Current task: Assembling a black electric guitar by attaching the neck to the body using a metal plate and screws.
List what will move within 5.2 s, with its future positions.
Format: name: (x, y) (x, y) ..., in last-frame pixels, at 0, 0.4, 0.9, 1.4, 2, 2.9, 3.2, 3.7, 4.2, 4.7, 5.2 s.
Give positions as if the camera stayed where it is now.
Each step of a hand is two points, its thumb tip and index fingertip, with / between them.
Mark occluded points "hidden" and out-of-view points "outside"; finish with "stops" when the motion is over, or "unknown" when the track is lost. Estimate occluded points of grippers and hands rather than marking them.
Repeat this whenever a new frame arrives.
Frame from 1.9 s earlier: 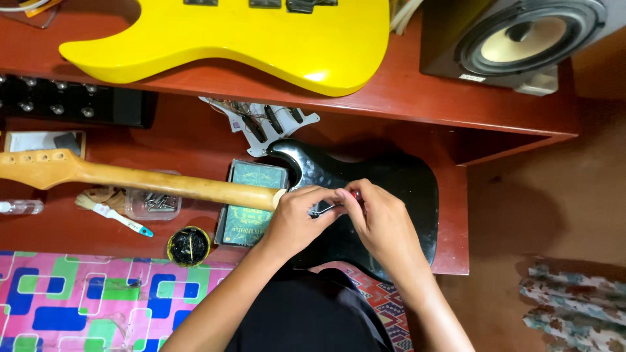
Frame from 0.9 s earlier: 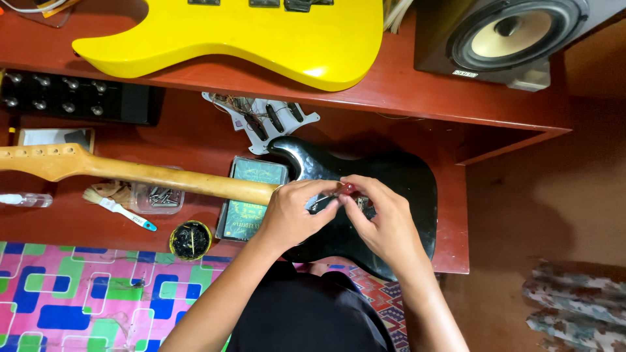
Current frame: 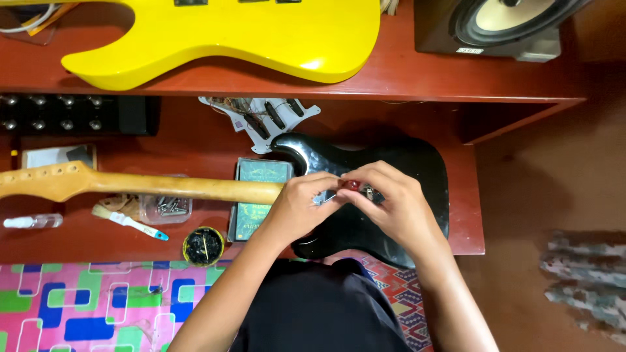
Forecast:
red-handled screwdriver: (349, 186) (344, 184) (334, 180) (345, 180) (346, 182) (341, 190) (337, 192) (339, 185) (343, 182) (336, 180) (341, 182)
left hand: (345, 193)/(350, 192) (339, 195)/(341, 182) (334, 189)/(336, 185) (339, 191)/(339, 182) (343, 197)/(346, 189) (340, 200)/(341, 185) (339, 203)/(342, 199) (333, 195)/(323, 189) (339, 192)/(332, 187) (312, 190)/(309, 192) (336, 192)/(333, 183)
right hand: (343, 191)/(340, 178) (341, 193)/(342, 176) (331, 185)/(334, 168) (342, 190)/(341, 161) (345, 193)/(343, 179) (334, 193)/(345, 186) (331, 195)/(337, 188) (333, 192)/(341, 188) (330, 189)/(348, 181) (333, 191)/(334, 181) (325, 184)/(334, 178)

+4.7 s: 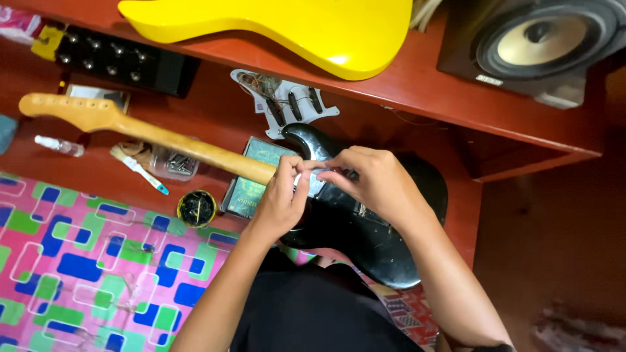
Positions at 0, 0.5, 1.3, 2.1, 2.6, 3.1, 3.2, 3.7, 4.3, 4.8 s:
red-handled screwdriver: (331, 168) (336, 172) (332, 168) (337, 178) (338, 179) (334, 177) (335, 176) (330, 186) (329, 176) (332, 178)
left hand: (307, 173)/(303, 175) (331, 184)/(329, 174) (334, 180)/(334, 180) (330, 192)/(330, 179) (334, 190)/(336, 182) (326, 184)/(335, 178) (327, 183)/(338, 181) (327, 197)/(338, 190) (323, 184)/(327, 180) (327, 186)/(330, 188)
right hand: (324, 176)/(328, 167) (318, 167)/(328, 165) (320, 170)/(333, 167) (325, 184)/(345, 180) (326, 191)/(336, 173) (334, 191)/(340, 181) (333, 182)/(343, 180) (333, 185)/(348, 190) (330, 181)/(344, 170) (325, 189)/(338, 167)

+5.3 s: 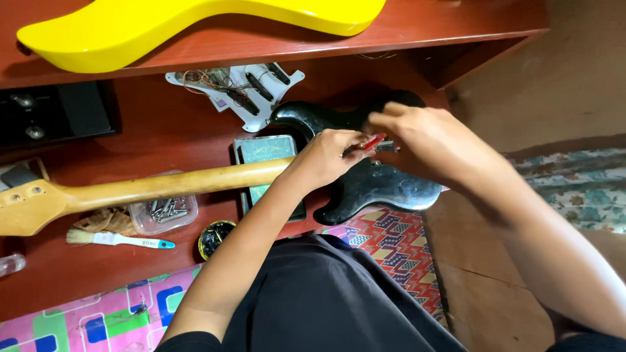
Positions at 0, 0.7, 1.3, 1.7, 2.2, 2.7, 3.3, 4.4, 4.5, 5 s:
red-handled screwdriver: (370, 144) (373, 142) (366, 143) (370, 147) (376, 151) (374, 152) (328, 144) (299, 198) (302, 191) (313, 177)
metal neck plate: (340, 160) (340, 160) (340, 160) (340, 160) (340, 160) (340, 160) (340, 160) (326, 162) stops
left hand: (369, 153)/(372, 149) (369, 157)/(376, 152) (365, 158)/(368, 151) (376, 157)/(378, 150) (379, 159)/(378, 153) (372, 161)/(374, 161) (333, 153)/(336, 134) (303, 207)/(306, 196) (307, 198)/(309, 188) (320, 183)/(319, 177)
right hand: (375, 160)/(374, 139) (372, 146)/(385, 143) (370, 147)/(379, 138) (383, 147)/(381, 141) (391, 155)/(392, 149) (386, 157)/(387, 147) (366, 158)/(357, 143) (327, 178)/(323, 151) stops

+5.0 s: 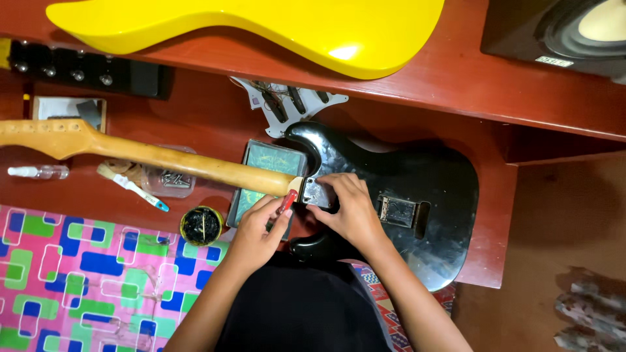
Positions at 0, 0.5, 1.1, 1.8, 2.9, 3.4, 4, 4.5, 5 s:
red-handled screwdriver: (287, 203) (285, 208) (258, 217) (235, 219) (178, 223) (123, 205) (125, 201) (128, 200) (128, 212)
left hand: (289, 213)/(294, 206) (288, 216)/(293, 206) (261, 228)/(268, 218) (235, 230)/(242, 222) (178, 230)/(186, 223) (117, 213)/(126, 208) (120, 209)/(128, 202) (123, 209)/(131, 201) (121, 220)/(134, 215)
right hand: (314, 209)/(318, 182) (312, 209)/(319, 183) (311, 210)/(318, 180) (307, 207)/(314, 181) (267, 221)/(275, 201) (158, 185)/(166, 185) (164, 181)/(173, 179) (144, 186)/(150, 174) (168, 212)/(178, 201)

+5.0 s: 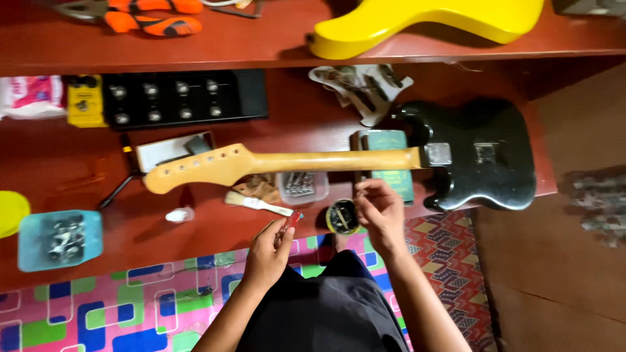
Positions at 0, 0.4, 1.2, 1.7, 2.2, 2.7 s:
red-handled screwdriver: (291, 222) (406, 185) (423, 166) (422, 157) stops
silver neck screw: (360, 193) (464, 148) (452, 143) (445, 140) (439, 144) (434, 145)
left hand: (291, 230)/(294, 225) (411, 190)/(410, 190) (431, 171)/(427, 166) (437, 159)/(424, 156) stops
right hand: (356, 199)/(359, 188) (470, 150)/(471, 144) (459, 145)/(459, 139) (451, 140)/(450, 136) (444, 144)/(444, 142) (439, 145)/(439, 141)

